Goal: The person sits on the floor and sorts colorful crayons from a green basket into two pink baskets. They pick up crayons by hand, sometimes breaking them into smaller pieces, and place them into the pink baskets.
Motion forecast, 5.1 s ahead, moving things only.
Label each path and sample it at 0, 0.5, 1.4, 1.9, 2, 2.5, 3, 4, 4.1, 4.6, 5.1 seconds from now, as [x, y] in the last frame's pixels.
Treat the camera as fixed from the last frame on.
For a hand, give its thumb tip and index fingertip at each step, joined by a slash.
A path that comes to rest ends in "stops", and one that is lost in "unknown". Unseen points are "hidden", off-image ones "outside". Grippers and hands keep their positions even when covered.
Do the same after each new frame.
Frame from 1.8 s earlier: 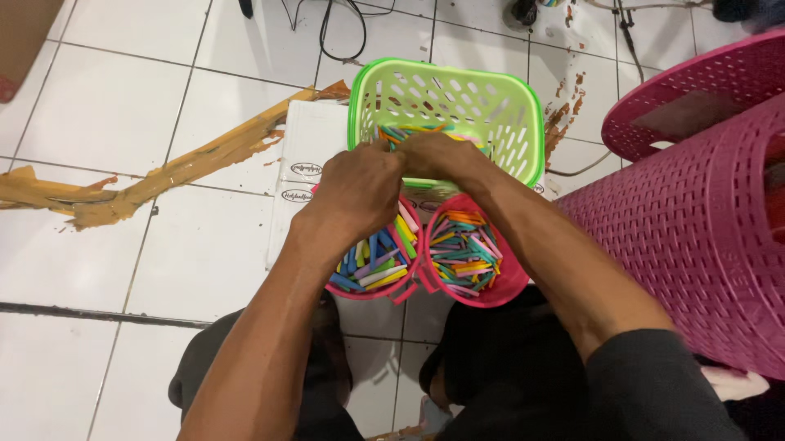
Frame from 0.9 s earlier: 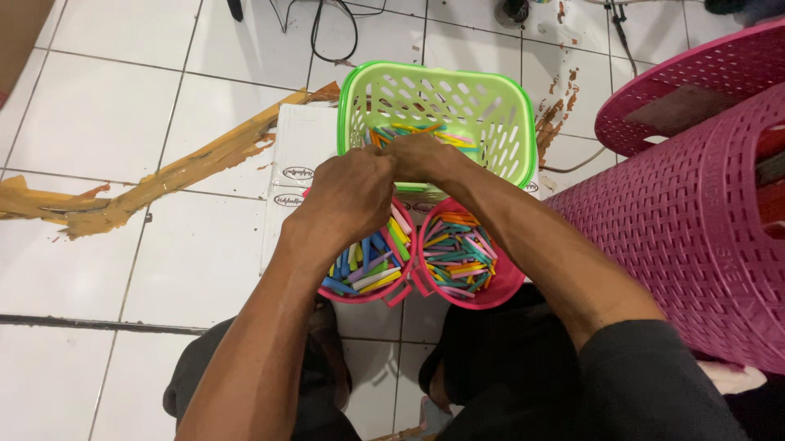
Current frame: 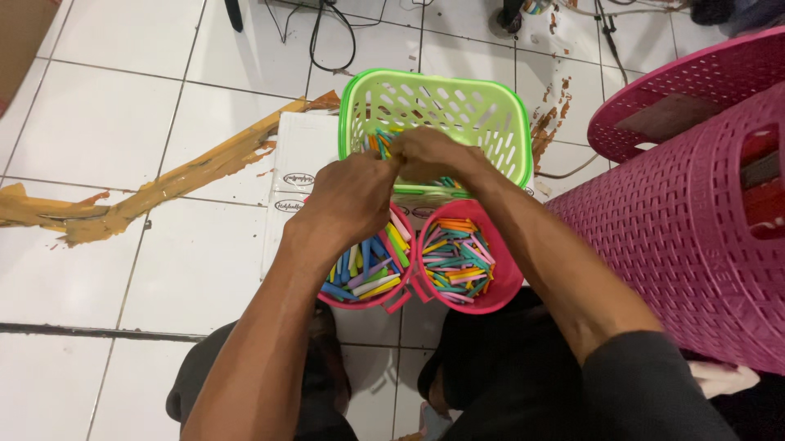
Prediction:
yellow crayon: hidden hidden [447, 187] [443, 178] [438, 182] [394, 226] hidden hidden hidden hidden hidden
left hand: [377, 202]/[382, 188] [401, 187]/[408, 162] [443, 193]/[446, 189] [425, 203]/[429, 204] [419, 204]/[425, 207] [374, 179]/[372, 175] [370, 187]/[361, 185] [384, 206]/[390, 193] [384, 205]/[392, 191] [358, 186]/[372, 177] [360, 183]/[371, 176]
right hand: [404, 165]/[397, 170] [467, 188]/[466, 186] [462, 193]/[454, 186] [435, 192]/[432, 171] [425, 199]/[421, 183] [403, 240]/[403, 228] [397, 239]/[400, 231] [418, 183]/[408, 190] [413, 181]/[409, 190] [416, 187]/[419, 191] [415, 182]/[418, 185]

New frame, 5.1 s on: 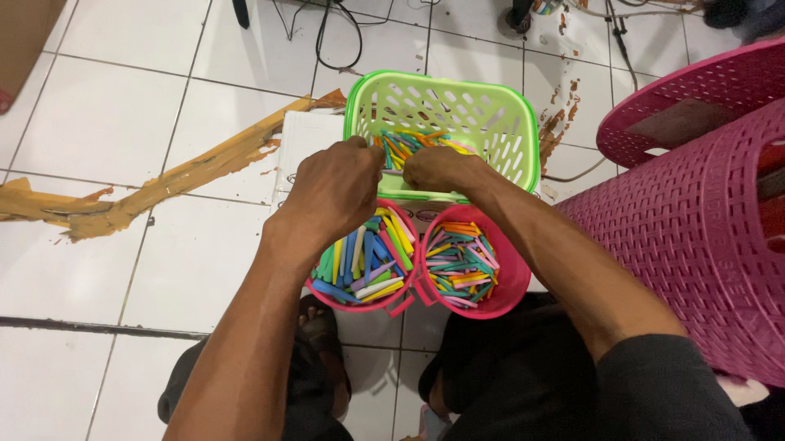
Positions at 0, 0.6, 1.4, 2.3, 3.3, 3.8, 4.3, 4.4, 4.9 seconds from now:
teal crayon: hidden [430, 166] [453, 196] [481, 196] hidden hidden hidden hidden hidden
left hand: [358, 184]/[369, 177] [389, 167]/[400, 147] [447, 205]/[449, 193] [473, 204]/[473, 201] [444, 202]/[429, 204] [431, 206]/[420, 201] [424, 209]/[416, 200] [425, 209]/[415, 202] [422, 205]/[409, 199]
right hand: [416, 182]/[419, 186] [431, 161]/[428, 163] [458, 194]/[454, 187] [487, 208]/[483, 193] [478, 253]/[465, 244] [452, 247]/[437, 242] [458, 255]/[443, 254] [457, 256]/[442, 254] [451, 258]/[442, 258]

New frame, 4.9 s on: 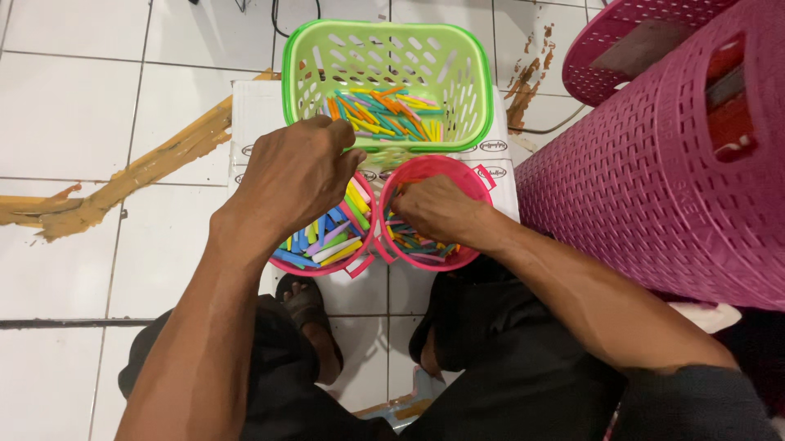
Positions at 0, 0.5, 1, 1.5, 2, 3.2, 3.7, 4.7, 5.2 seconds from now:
left hand: [358, 153]/[347, 150] [340, 155]/[340, 146] [320, 180]/[332, 163] [321, 174]/[334, 150] [327, 180]/[336, 159] [295, 168]/[314, 152] [299, 166]/[314, 153] [296, 164]/[312, 150] [303, 167]/[314, 156]
right hand: [414, 214]/[406, 215] [425, 200]/[416, 205] [356, 125]/[351, 135] [358, 150]/[365, 152] [352, 143]/[367, 146] [366, 120]/[365, 125] [339, 136]/[335, 140] [335, 131]/[328, 138] [392, 110]/[389, 106]

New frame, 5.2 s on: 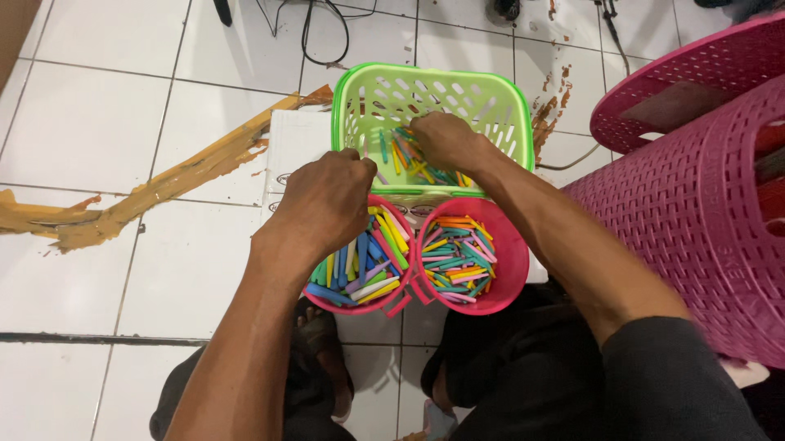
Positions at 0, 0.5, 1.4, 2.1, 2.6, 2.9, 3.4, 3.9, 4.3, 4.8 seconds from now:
light purple crayon: hidden hidden [396, 173] [379, 203] [344, 268] [346, 269] hidden hidden hidden hidden
left hand: [349, 206]/[358, 195] [347, 202]/[360, 192] [377, 184]/[381, 175] [363, 212]/[372, 226] [308, 217]/[298, 227] [305, 218]/[292, 231] [291, 218]/[291, 230] [295, 215]/[297, 225] [291, 214]/[296, 220] [299, 212]/[306, 212]
right hand: [423, 144]/[420, 140] [399, 150]/[401, 154] [408, 172]/[417, 178] [385, 197]/[384, 178] [342, 242]/[346, 239] [346, 239]/[352, 237] [345, 238]/[353, 241] [347, 289]/[344, 279] [367, 254]/[353, 260] [370, 243]/[342, 248]

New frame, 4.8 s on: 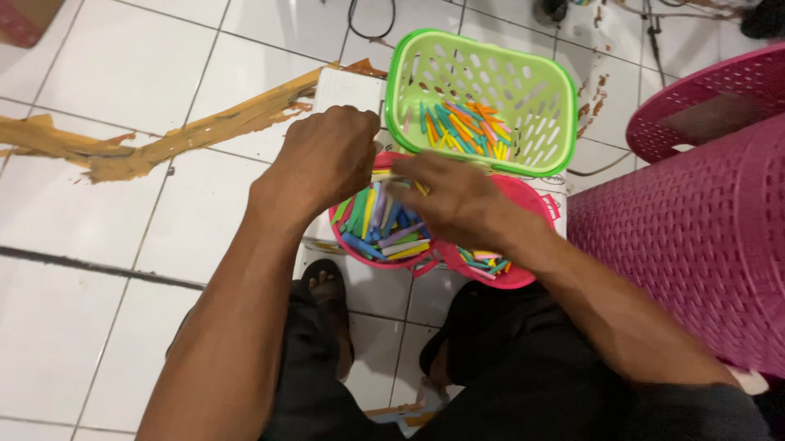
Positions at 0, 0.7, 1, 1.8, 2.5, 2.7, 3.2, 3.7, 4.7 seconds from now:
left hand: [355, 152]/[359, 155] [393, 146]/[404, 146] [394, 144]/[403, 146] [389, 153]/[403, 148] [389, 151]/[404, 151] [390, 153]/[403, 152] [393, 147]/[404, 148] stops
right hand: [417, 192]/[391, 192] [484, 126]/[476, 124] [481, 131]/[473, 134] [489, 133]/[480, 133] [474, 157]/[480, 137] [474, 150]/[481, 129] [488, 121]/[485, 128] [452, 152]/[436, 156] [463, 155]/[440, 162]

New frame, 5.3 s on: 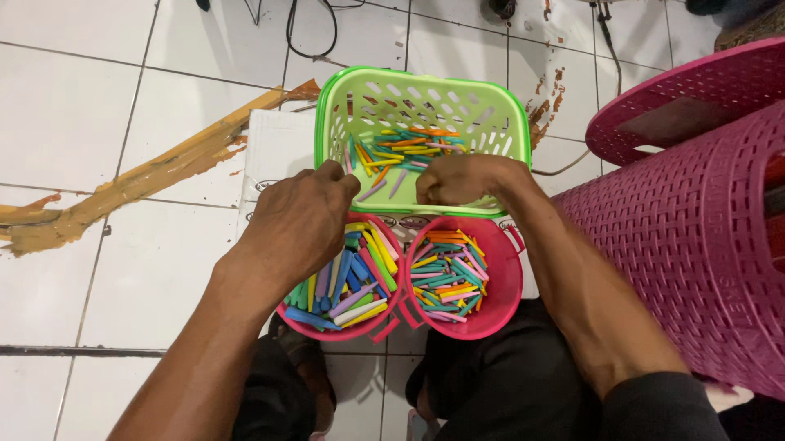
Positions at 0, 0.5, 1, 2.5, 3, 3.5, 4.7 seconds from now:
light pink crayon: hidden hidden hidden hidden hidden [448, 125] [456, 184]
left hand: [327, 210]/[347, 200] [328, 209]/[347, 201] [328, 208]/[346, 202] [323, 208]/[346, 201] [324, 212]/[346, 201] [327, 207]/[345, 203] [420, 193]/[415, 203]
right hand: [430, 194]/[422, 207] [447, 171]/[434, 178] [453, 138]/[437, 140] [448, 158]/[444, 162] [439, 161]/[437, 162] [458, 127]/[450, 129] [508, 169]/[484, 162]

